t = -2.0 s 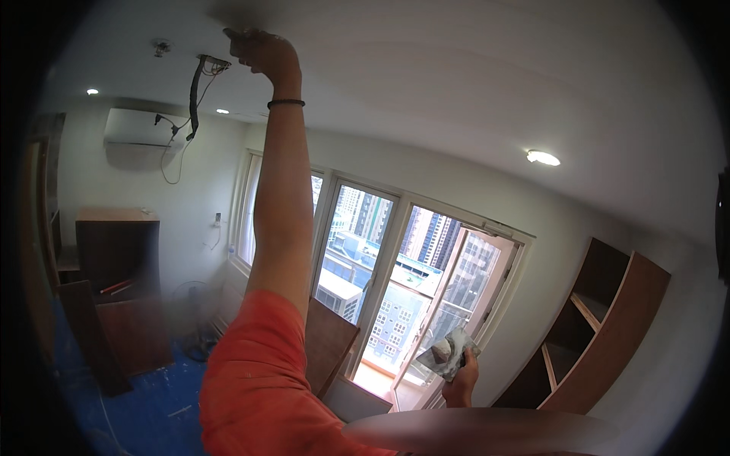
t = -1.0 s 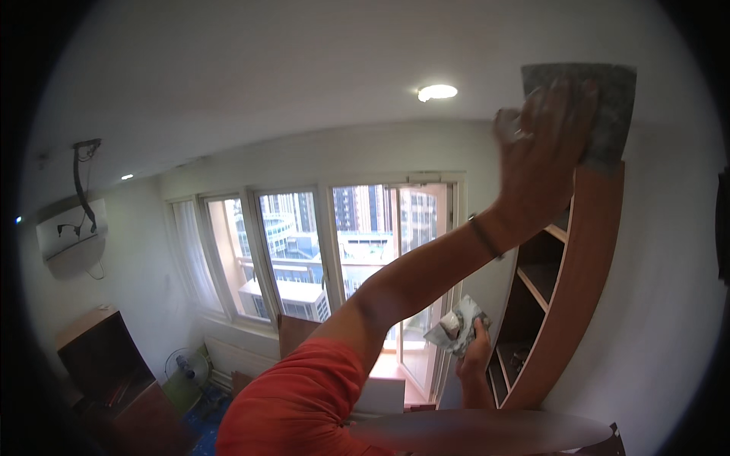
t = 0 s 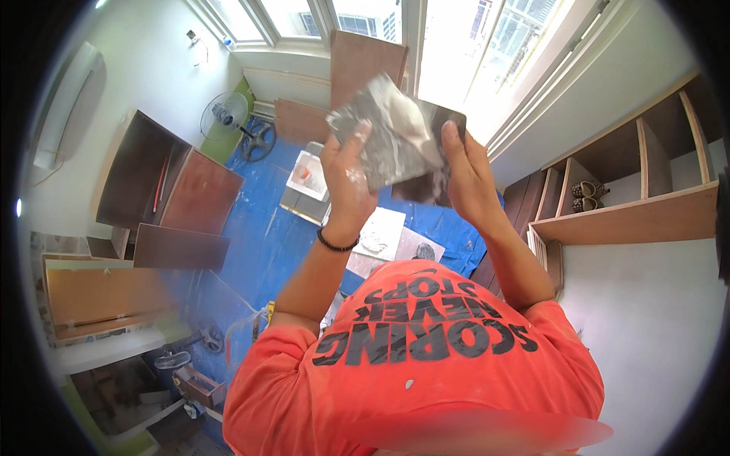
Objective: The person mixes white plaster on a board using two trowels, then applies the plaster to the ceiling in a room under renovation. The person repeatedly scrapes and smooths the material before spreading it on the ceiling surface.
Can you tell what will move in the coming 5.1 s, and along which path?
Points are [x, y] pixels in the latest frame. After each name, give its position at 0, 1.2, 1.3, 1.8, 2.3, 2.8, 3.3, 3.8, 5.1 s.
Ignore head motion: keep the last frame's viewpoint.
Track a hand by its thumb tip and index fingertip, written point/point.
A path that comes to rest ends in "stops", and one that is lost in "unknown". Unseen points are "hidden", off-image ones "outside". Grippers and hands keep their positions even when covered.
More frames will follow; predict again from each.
flat metal plastering trowel: [384, 132] [368, 180] [339, 141] [327, 144] [349, 184] [341, 171] hidden hidden hidden
flat metal plastering trowel: [431, 154] [454, 128] [441, 138] [392, 159] [434, 125] [402, 188] [409, 142] [418, 149] [541, 206]
left hand: [362, 130]/[365, 116] [356, 169]/[356, 164] [318, 138]/[322, 129] [326, 131]/[343, 125] [333, 182]/[326, 163] [341, 184]/[329, 165] unknown
right hand: [449, 124]/[436, 127] [485, 114]/[473, 104] [467, 123]/[455, 112] [414, 133]/[396, 131] [468, 108]/[453, 97] [407, 174]/[398, 159] [422, 111]/[407, 118] [439, 111]/[413, 112] [579, 195]/[550, 180]

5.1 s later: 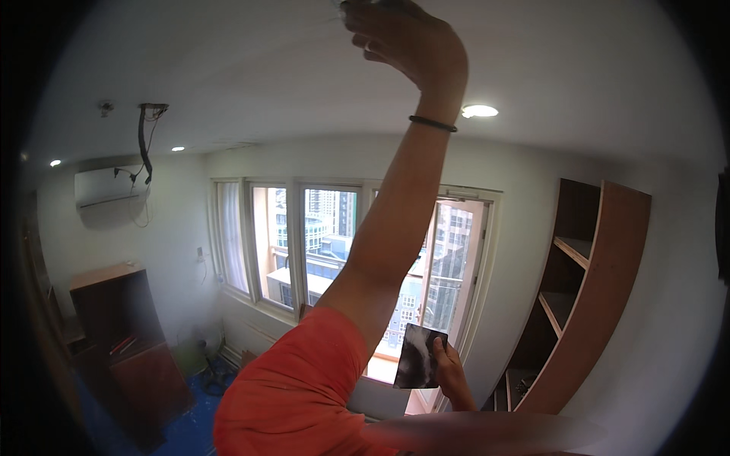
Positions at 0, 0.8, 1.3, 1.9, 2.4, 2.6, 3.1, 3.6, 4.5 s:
flat metal plastering trowel: [363, 11] [171, 104] [200, 64] outside [276, 74] [175, 98] [264, 23] [587, 42] [169, 51]
flat metal plastering trowel: [420, 357] [420, 353] [429, 352] [450, 363] [447, 362] [440, 358] [441, 362] [462, 366] [429, 352]
left hand: [421, 7]/outside [192, 103]/[181, 103] [211, 60]/[195, 61] [562, 31]/outside [297, 72]/[269, 67] [190, 97]/[186, 103] [288, 33]/[248, 36] [596, 74]/[587, 31] [199, 52]/[170, 62]
right hand: [438, 338]/[422, 342] [436, 331]/[424, 338] [446, 331]/[433, 337] [474, 345]/[457, 352] [469, 342]/[454, 346] [458, 337]/[445, 342] [463, 343]/[448, 348] [488, 349]/[471, 352] [446, 331]/[433, 336]

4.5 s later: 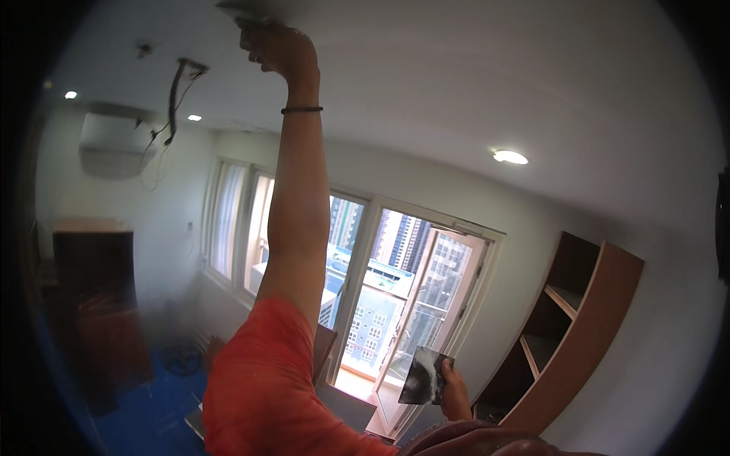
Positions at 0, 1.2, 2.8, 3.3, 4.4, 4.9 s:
flat metal plastering trowel: [243, 14] [226, 57] [424, 316] [334, 357] [320, 363] [338, 354]
flat metal plastering trowel: [425, 377] [425, 379] [437, 375] [393, 362] [375, 357] [355, 384]
left hand: [275, 27]/[240, 27] [246, 62]/[226, 61] [416, 337]/[424, 320] [328, 369]/[332, 361] [309, 358]/[308, 353] [326, 348]/[327, 344]
right hand: [446, 360]/[431, 363] [447, 361]/[433, 365] [460, 366]/[445, 359] [411, 351]/[398, 348] [372, 373]/[371, 368] [364, 401]/[356, 393]

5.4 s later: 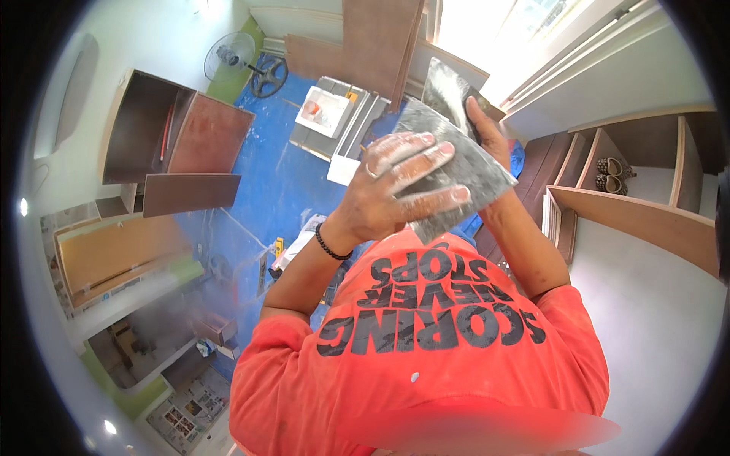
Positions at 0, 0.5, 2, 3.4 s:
flat metal plastering trowel: [447, 169] [333, 174] [393, 191] [378, 183]
flat metal plastering trowel: [459, 100] [459, 120] [469, 185] [440, 178]
left hand: [427, 198]/[456, 185] [335, 183]/[332, 174] [399, 196]/[393, 190] [383, 187]/[381, 185]
right hand: [470, 103]/[449, 98] [474, 99]/[462, 94] [473, 173]/[472, 174] [447, 165]/[444, 165]

